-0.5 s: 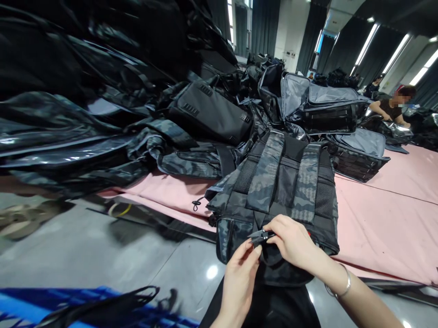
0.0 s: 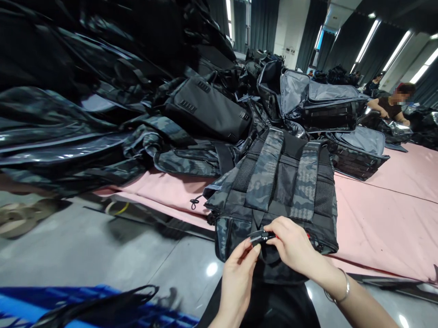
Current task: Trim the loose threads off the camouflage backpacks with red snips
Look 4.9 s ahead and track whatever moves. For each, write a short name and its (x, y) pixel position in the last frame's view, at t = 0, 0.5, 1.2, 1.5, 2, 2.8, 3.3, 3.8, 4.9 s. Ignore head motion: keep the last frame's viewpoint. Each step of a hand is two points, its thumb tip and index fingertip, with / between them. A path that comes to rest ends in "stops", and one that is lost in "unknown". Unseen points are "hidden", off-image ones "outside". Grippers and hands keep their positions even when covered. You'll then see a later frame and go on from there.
red-handled thread snips: (268, 235) (270, 236) (271, 236) (277, 228) (277, 240) (274, 239) (331, 263) (310, 262) (300, 280)
left hand: (261, 247)/(256, 241) (262, 248)/(257, 242) (261, 246)/(255, 242) (260, 245)/(247, 239) (259, 246)/(260, 237) (262, 246)/(261, 240) (297, 260)/(294, 247) (295, 254)/(291, 247) (288, 262)/(290, 261)
right hand: (273, 238)/(265, 233) (273, 237)/(266, 236) (275, 237)/(269, 236) (278, 232)/(275, 226) (280, 242)/(275, 236) (281, 239)/(275, 236) (324, 263)/(324, 253) (306, 266)/(306, 255) (293, 244)/(294, 256)

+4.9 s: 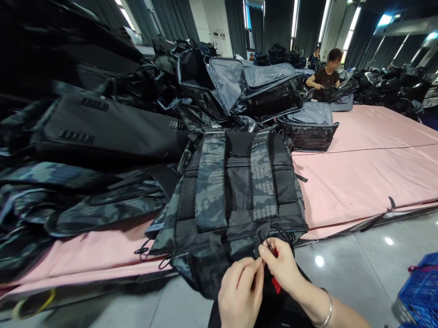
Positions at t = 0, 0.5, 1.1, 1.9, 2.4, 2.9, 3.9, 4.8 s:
camouflage backpack: (234, 208) (234, 209) (235, 209) (236, 216) (234, 210) (248, 216) (258, 206) (258, 214)
red-handled thread snips: (274, 278) (276, 253) (281, 250) (314, 223) (302, 206) (319, 210) (260, 265) (248, 249)
left hand: (257, 267)/(259, 265) (253, 260)/(253, 255) (254, 262)/(257, 256) (185, 277)/(169, 269) unknown
right hand: (259, 248)/(265, 256) (274, 260)/(272, 253) (275, 256)/(274, 251) (314, 215)/(311, 212) (291, 194)/(295, 191) (311, 200)/(310, 197) (245, 260)/(231, 262) (245, 255)/(233, 244)

